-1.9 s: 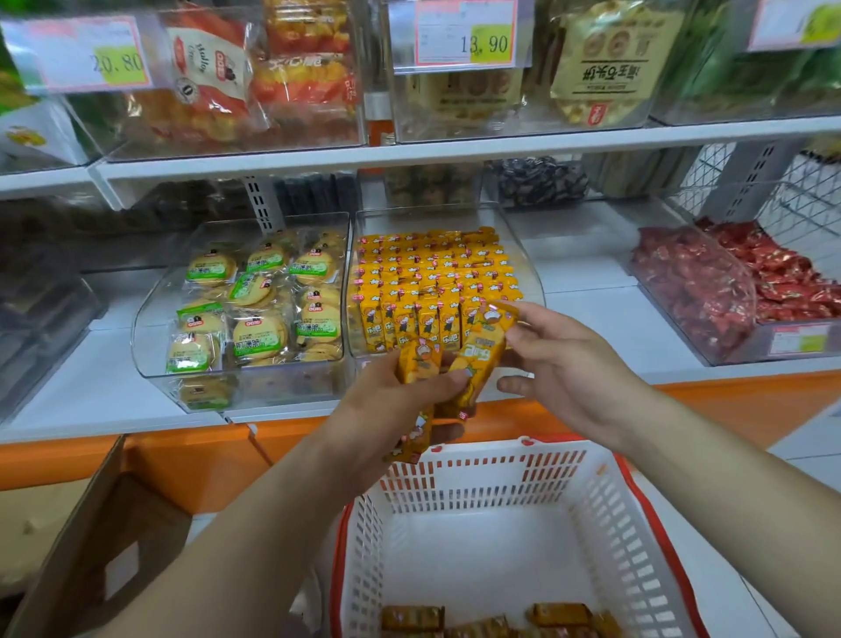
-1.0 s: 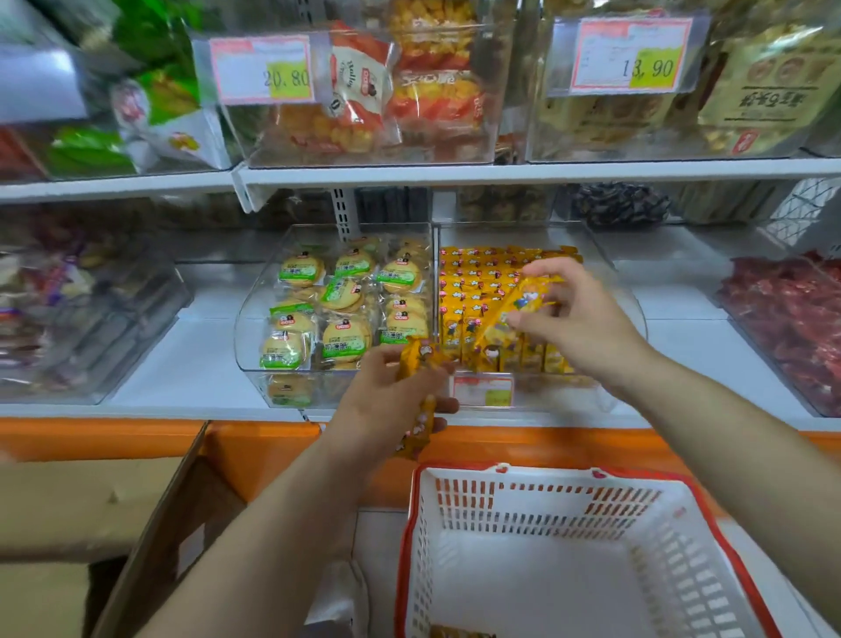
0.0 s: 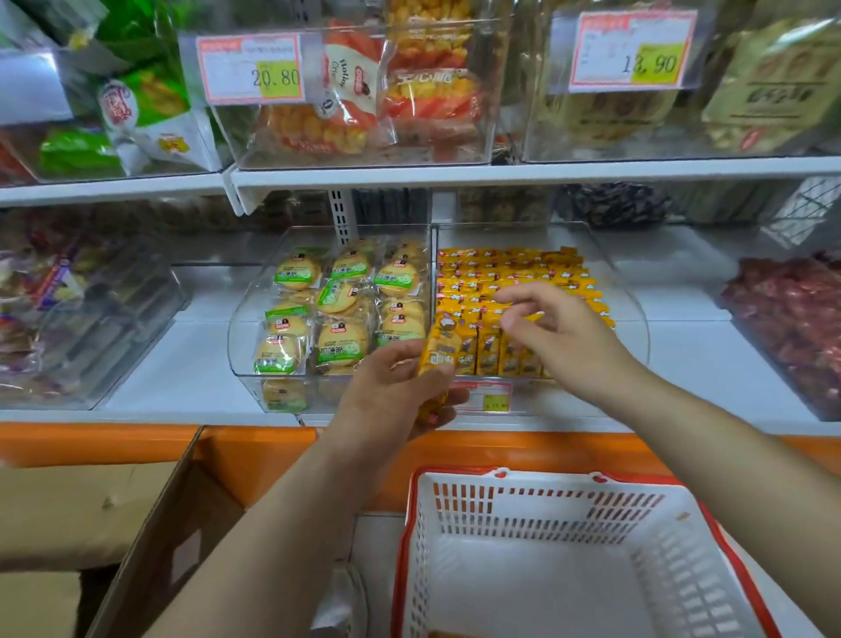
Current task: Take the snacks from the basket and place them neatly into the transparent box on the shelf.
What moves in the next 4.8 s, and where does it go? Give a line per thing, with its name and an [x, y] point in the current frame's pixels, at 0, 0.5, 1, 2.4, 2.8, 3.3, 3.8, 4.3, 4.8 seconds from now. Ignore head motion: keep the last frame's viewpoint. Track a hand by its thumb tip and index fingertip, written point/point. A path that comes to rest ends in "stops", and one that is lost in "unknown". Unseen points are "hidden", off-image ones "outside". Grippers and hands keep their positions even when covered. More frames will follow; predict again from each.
yellow wrapped snack bar: [439, 364] [493, 384] [502, 327] [450, 348] [450, 348] [450, 348] [450, 348] hidden hidden
left hand: [450, 365]/[445, 347] [498, 355]/[472, 340] [468, 365]/[434, 337] [448, 374]/[420, 356] [448, 375]/[420, 357] [460, 364]/[427, 336] [512, 594]/[493, 560] outside/[469, 619] outside
right hand: [498, 315]/[490, 300] [503, 378]/[506, 386] [509, 316]/[516, 287] [482, 364]/[478, 288] [502, 370]/[490, 279] [519, 345]/[527, 302] [579, 585]/[583, 572] outside outside

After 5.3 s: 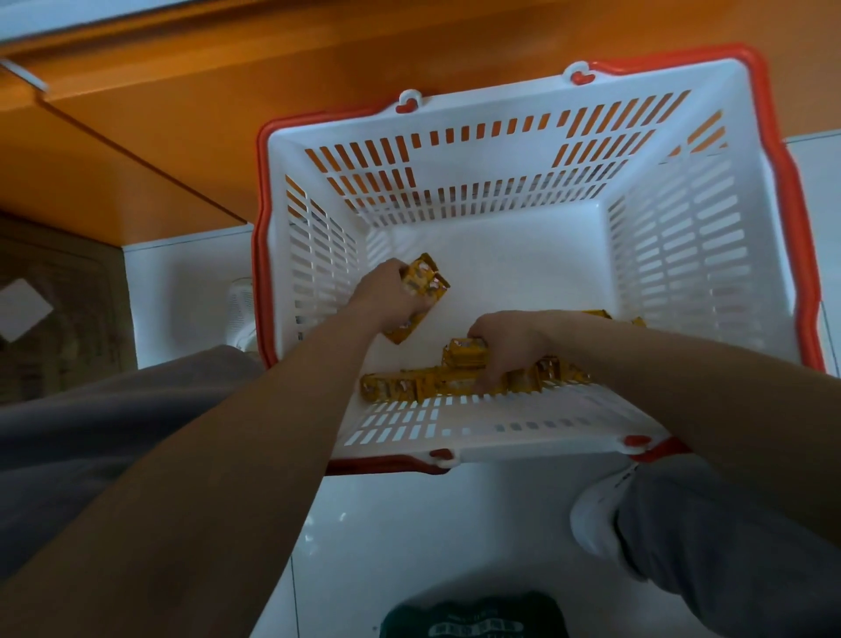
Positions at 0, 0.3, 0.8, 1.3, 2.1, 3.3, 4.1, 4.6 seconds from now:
yellow wrapped snack bar: [470, 349] [506, 299] hidden hidden hidden hidden outside hidden
yellow wrapped snack bar: [470, 364] [487, 327] outside hidden hidden hidden hidden hidden
yellow wrapped snack bar: [418, 310] [426, 292] hidden hidden hidden hidden hidden hidden
yellow wrapped snack bar: [407, 289] [413, 264] outside hidden hidden hidden hidden hidden
left hand: [434, 295]/[406, 266] [447, 270]/[414, 245] outside unknown
right hand: [469, 390]/[467, 348] [497, 340]/[502, 320] outside unknown

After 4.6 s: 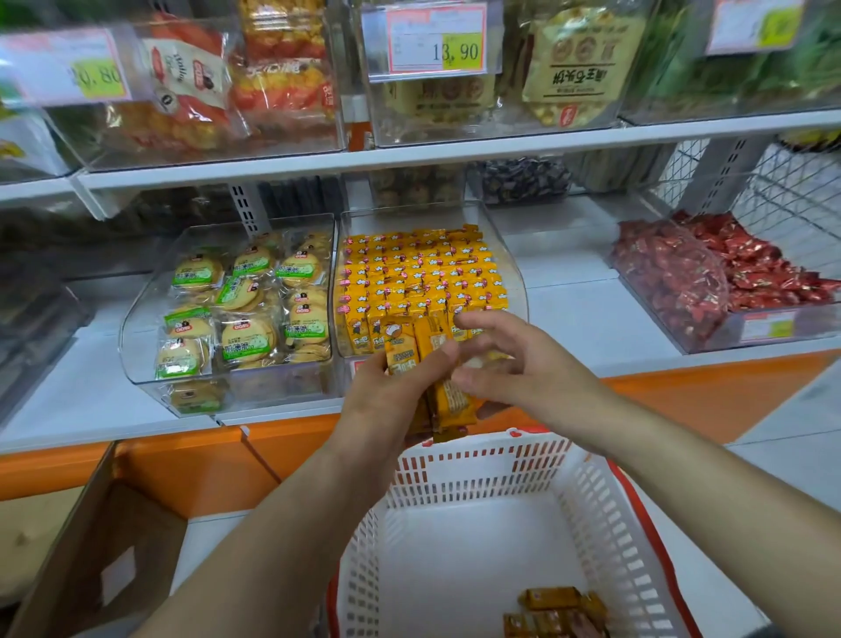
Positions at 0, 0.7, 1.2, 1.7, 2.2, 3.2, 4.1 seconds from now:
yellow wrapped snack bar: [449, 375] [493, 356] [498, 345] [487, 282] [476, 333] hidden [480, 352]
yellow wrapped snack bar: hidden [442, 372] [414, 365] [398, 360] [398, 356] [462, 357] [455, 337]
yellow wrapped snack bar: [405, 368] [404, 360] [380, 352] [366, 342] [370, 341] [396, 345] [386, 342]
left hand: [457, 345]/[451, 339] [455, 357]/[445, 345] [427, 348]/[418, 339] [407, 337]/[395, 329] [409, 337]/[397, 329] [429, 339]/[424, 329] [403, 346]/[389, 332]
right hand: [450, 377]/[449, 317] [472, 351]/[456, 340] [489, 330]/[471, 333] [488, 282]/[497, 251] [473, 324]/[467, 295] [473, 379]/[460, 335] [454, 327]/[445, 302]

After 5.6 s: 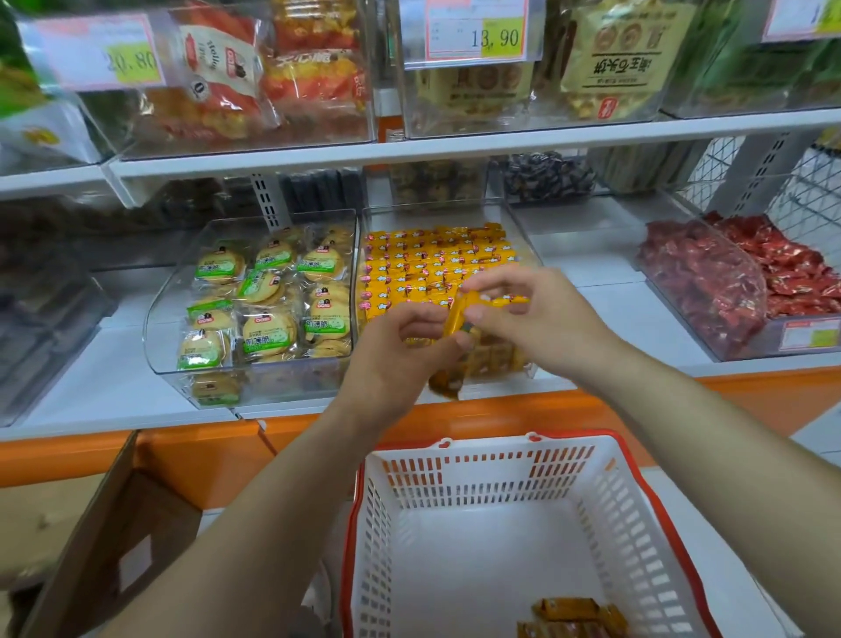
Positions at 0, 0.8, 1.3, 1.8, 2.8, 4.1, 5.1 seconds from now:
yellow wrapped snack bar: [566, 609] [566, 609] [566, 609] [557, 608] [531, 607] [598, 467] [462, 312]
yellow wrapped snack bar: hidden hidden hidden hidden hidden [548, 440] [366, 374]
yellow wrapped snack bar: hidden hidden hidden hidden hidden [508, 456] [330, 375]
left hand: [466, 333]/[451, 314] [421, 355]/[411, 321] [462, 541]/[451, 522] outside/[445, 637] outside [522, 386]/[512, 404] [385, 345]/[374, 331]
right hand: [465, 305]/[460, 285] [453, 319]/[455, 290] [548, 522]/[547, 518] [540, 630]/[546, 598] outside/[530, 625] [545, 446]/[534, 411] [461, 295]/[474, 266]

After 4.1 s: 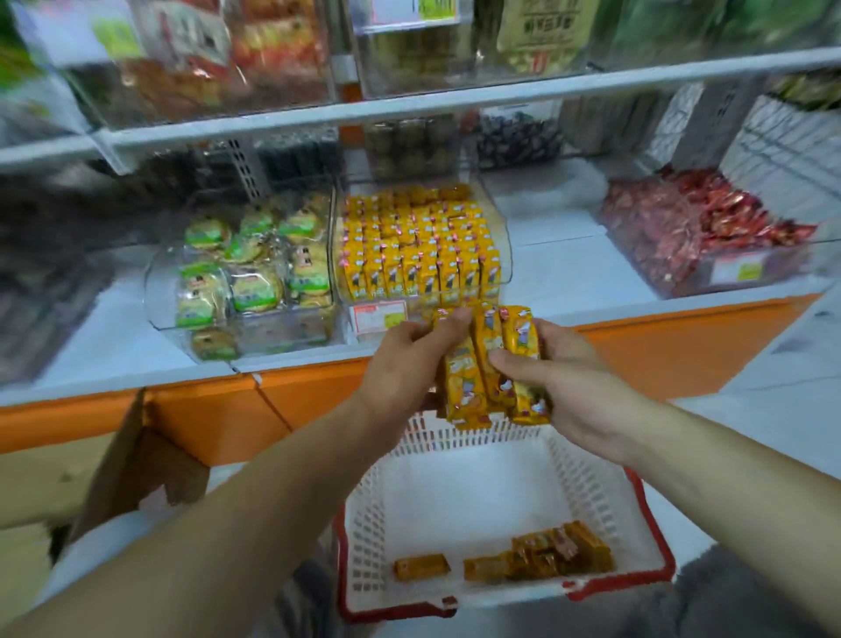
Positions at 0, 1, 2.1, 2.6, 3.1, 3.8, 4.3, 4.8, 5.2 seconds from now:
yellow wrapped snack bar: [524, 364] [413, 249] hidden hidden hidden hidden hidden hidden hidden
yellow wrapped snack bar: [493, 355] [338, 307] [403, 314] [433, 309] [407, 266] hidden hidden hidden hidden
yellow wrapped snack bar: [461, 371] [307, 309] [376, 307] [390, 304] [328, 307] [381, 315] [431, 298] [419, 336] [378, 248]
yellow wrapped snack bar: hidden [286, 307] [360, 313] [370, 318] [302, 326] [353, 338] [370, 339] [339, 330] [311, 333]
left hand: [469, 310]/[466, 332] [351, 280]/[345, 274] [415, 278]/[411, 268] [406, 287]/[409, 283] [334, 287]/[333, 287] [390, 302]/[386, 302] [411, 300]/[411, 296] [377, 285]/[372, 288] [344, 314]/[338, 307]
right hand: [489, 357]/[483, 335] [420, 241]/[431, 216] [399, 296]/[396, 264] [435, 311]/[439, 262] [386, 269]/[389, 234] [387, 278]/[372, 265] [452, 263]/[444, 245] [405, 334]/[398, 310] [377, 251]/[390, 212]

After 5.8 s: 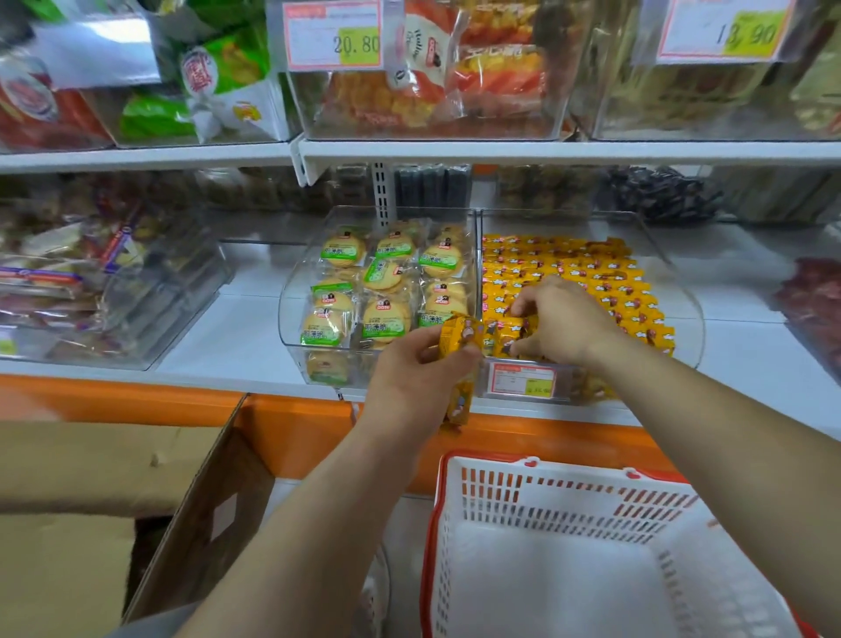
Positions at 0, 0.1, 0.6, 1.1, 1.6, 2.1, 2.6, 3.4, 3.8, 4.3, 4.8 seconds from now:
yellow wrapped snack bar: [459, 371] [463, 373] [566, 403] [567, 361] [545, 313] [494, 330] [506, 352] hidden hidden hidden hidden
yellow wrapped snack bar: outside outside outside outside outside outside outside outside outside [556, 611] [559, 597]
bunch of yellow wrapped snack bars: hidden hidden hidden hidden hidden hidden outside outside outside outside [615, 632]
left hand: [476, 336]/[480, 338] [478, 339]/[487, 340] [588, 387]/[558, 368] [601, 359]/[534, 325] [512, 346]/[489, 302] [493, 361]/[466, 332] [522, 379]/[501, 343] outside/[496, 631] outside [556, 634]/[536, 604] [566, 620]/[544, 593]
right hand: [507, 350]/[513, 312] [522, 340]/[531, 306] [601, 365]/[585, 331] [587, 382]/[588, 380] [552, 293]/[562, 269] [489, 322]/[490, 303] [559, 361]/[566, 354] outside outside outside outside/[616, 632]

